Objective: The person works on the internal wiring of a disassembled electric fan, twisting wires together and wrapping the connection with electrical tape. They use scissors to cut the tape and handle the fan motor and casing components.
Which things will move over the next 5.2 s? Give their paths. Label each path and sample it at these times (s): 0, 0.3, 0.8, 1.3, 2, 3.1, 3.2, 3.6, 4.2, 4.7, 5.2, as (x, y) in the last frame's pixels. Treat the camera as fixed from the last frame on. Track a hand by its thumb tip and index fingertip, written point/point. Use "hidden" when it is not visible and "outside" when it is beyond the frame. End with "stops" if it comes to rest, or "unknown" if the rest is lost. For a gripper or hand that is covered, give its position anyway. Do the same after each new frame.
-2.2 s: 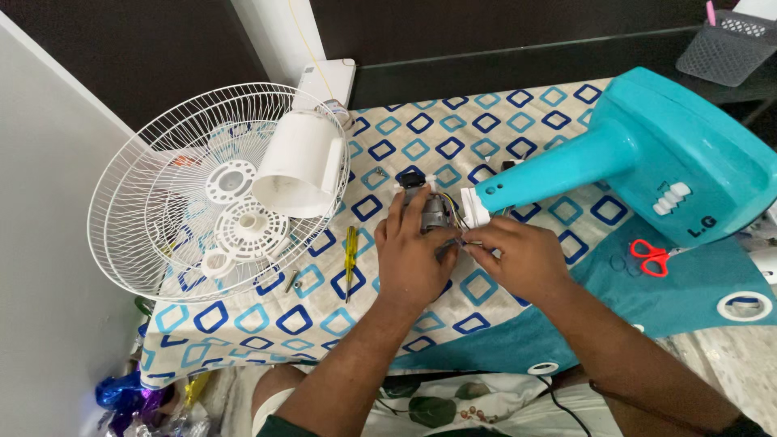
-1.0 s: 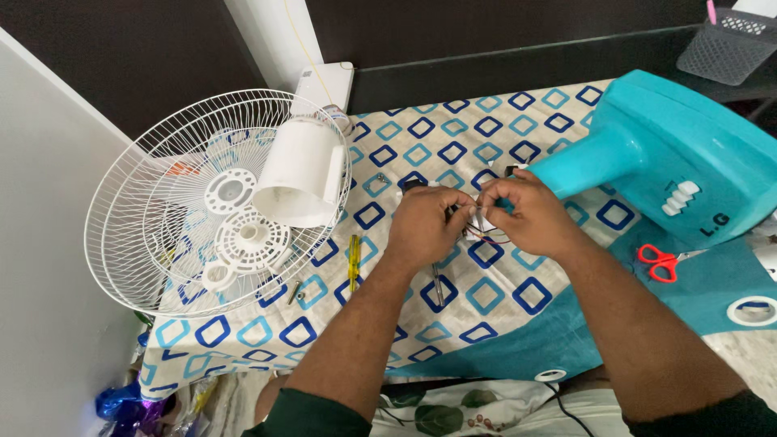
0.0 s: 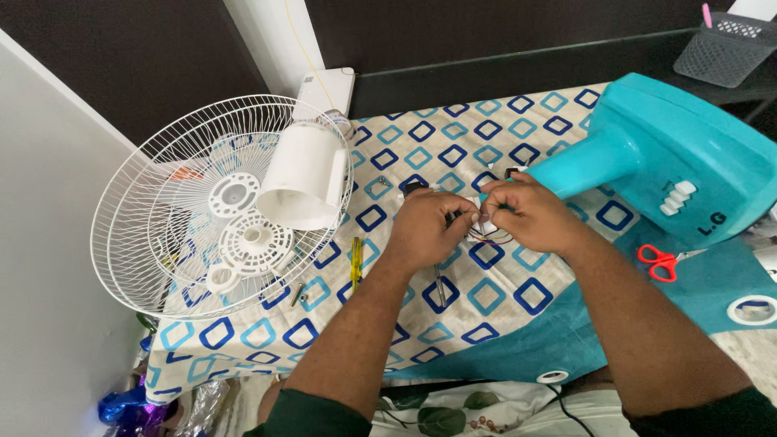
left hand: (476, 217)/(474, 216) (471, 215)/(468, 217) (473, 215)/(469, 220) (469, 222)/(465, 223) (467, 204)/(467, 205) (457, 187)/(457, 196) (453, 186)/(455, 196) (474, 209)/(455, 204) (475, 209)/(476, 203) (471, 206)/(471, 205) (467, 215)/(466, 216)
right hand: (492, 214)/(492, 223) (484, 222)/(489, 219) (481, 219)/(487, 222) (490, 220)/(490, 228) (482, 208)/(486, 212) (477, 236)/(479, 218) (476, 251)/(478, 225) (480, 221)/(485, 219) (492, 202)/(486, 206) (482, 219)/(505, 220) (486, 214)/(489, 217)

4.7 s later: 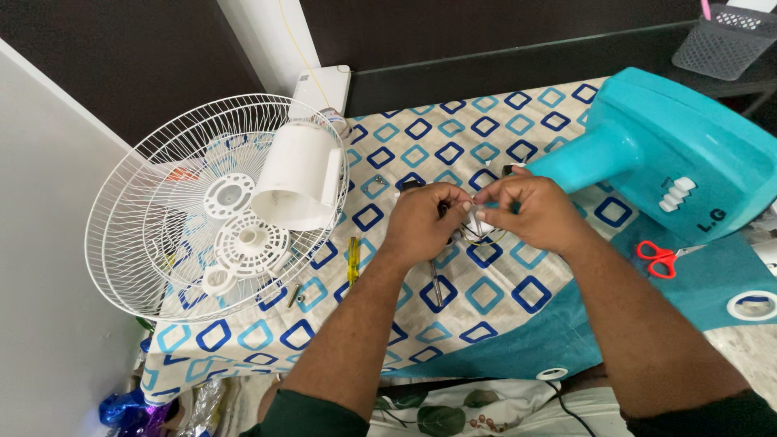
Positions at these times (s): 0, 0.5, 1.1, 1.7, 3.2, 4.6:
left hand: (468, 205)/(468, 204) (464, 214)/(463, 215) (465, 220)/(459, 222) (463, 216)/(465, 216) (470, 218)/(464, 219) (465, 211)/(464, 213)
right hand: (479, 217)/(503, 219) (483, 212)/(486, 216) (486, 215)/(489, 222) (482, 218)/(486, 220) (479, 215)/(482, 215) (482, 214)/(487, 214)

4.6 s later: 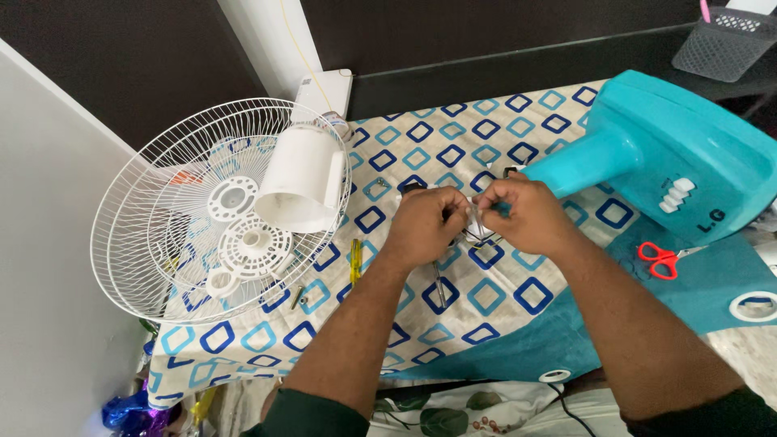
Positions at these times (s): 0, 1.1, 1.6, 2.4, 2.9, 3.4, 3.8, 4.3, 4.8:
right hand: (482, 216)/(487, 215) (479, 213)/(483, 213) (483, 218)/(487, 212) (480, 209)/(482, 209) (485, 210)/(481, 207) (493, 201)/(489, 199) (480, 208)/(482, 208) (479, 217)/(479, 211) (479, 210)/(483, 215)

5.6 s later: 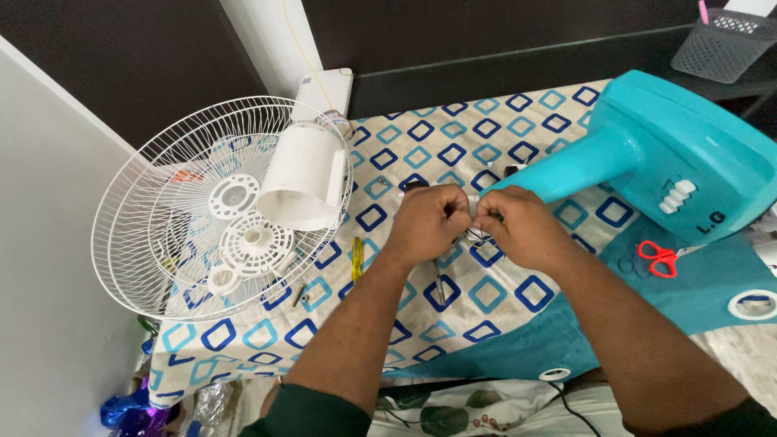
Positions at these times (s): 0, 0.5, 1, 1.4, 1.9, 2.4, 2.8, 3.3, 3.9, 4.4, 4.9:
bundle of thin coloured fan wires: (476, 231) (479, 229) (479, 230) (480, 232) (504, 231) (499, 229) (502, 228) (494, 246) (479, 247) (474, 247) (478, 253)
left hand: (463, 216)/(459, 218) (461, 204)/(463, 205) (475, 204)/(468, 210) (474, 206)/(470, 210) (458, 216)/(455, 211) (446, 256)/(441, 250) (457, 273)/(452, 266) (481, 268)/(485, 260) (467, 249)/(477, 256) (465, 250)/(475, 259) (458, 249)/(472, 260)
right hand: (476, 225)/(485, 222) (484, 214)/(486, 211) (489, 203)/(479, 203) (492, 208)/(493, 208) (568, 222)/(569, 223) (608, 231)/(604, 239) (636, 228)/(633, 233) (535, 253)/(527, 258) (483, 252)/(479, 263) (484, 256)/(480, 265) (490, 267)/(484, 274)

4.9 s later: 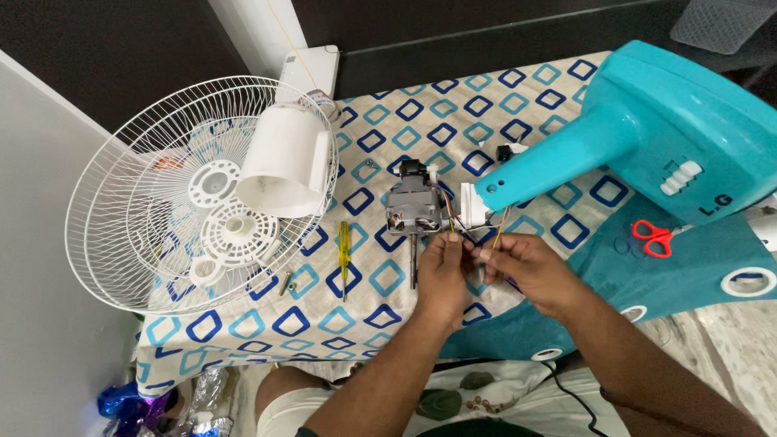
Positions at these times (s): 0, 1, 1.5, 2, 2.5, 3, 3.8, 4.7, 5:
left hand: (454, 235)/(468, 246) (482, 258)/(467, 238) (472, 245)/(478, 237) (468, 241)/(472, 242) (464, 232)/(474, 239) (464, 237)/(473, 244) (468, 236)/(474, 242) (474, 247)/(482, 255) (460, 240)/(473, 249)
right hand: (486, 253)/(480, 260) (510, 242)/(515, 216) (500, 240)/(489, 242) (483, 229)/(475, 237) (480, 238)/(475, 242) (478, 245)/(472, 248) (497, 245)/(496, 246) stops

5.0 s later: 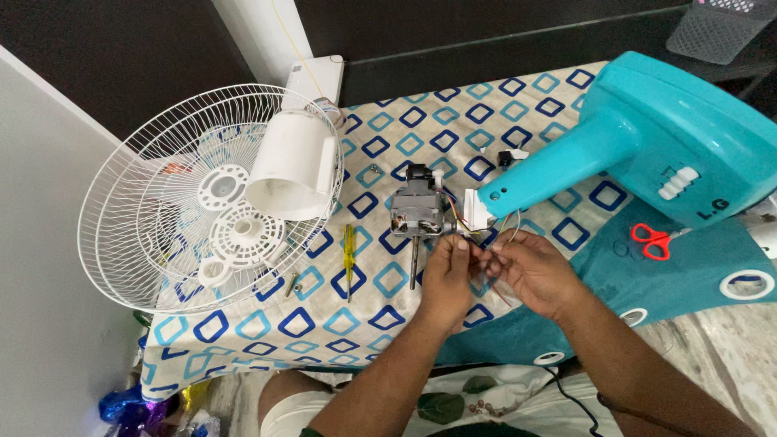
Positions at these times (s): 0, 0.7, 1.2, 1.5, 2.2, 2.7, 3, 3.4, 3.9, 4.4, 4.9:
left hand: (462, 242)/(475, 251) (481, 248)/(474, 247) (474, 254)/(474, 246) (475, 252)/(477, 244) (471, 251)/(475, 231) (468, 246)/(476, 229) (463, 237)/(478, 236) (464, 239)/(474, 241) (461, 237)/(475, 247) (479, 249)/(486, 249) (474, 245)/(480, 252)
right hand: (498, 244)/(496, 248) (494, 236)/(494, 220) (481, 244)/(479, 235) (483, 237)/(479, 231) (496, 229)/(491, 228) (492, 234)/(487, 230) (484, 245)/(478, 247) (476, 248)/(468, 249) (481, 252)/(477, 257) (489, 245)/(483, 250) (484, 254)/(481, 259)

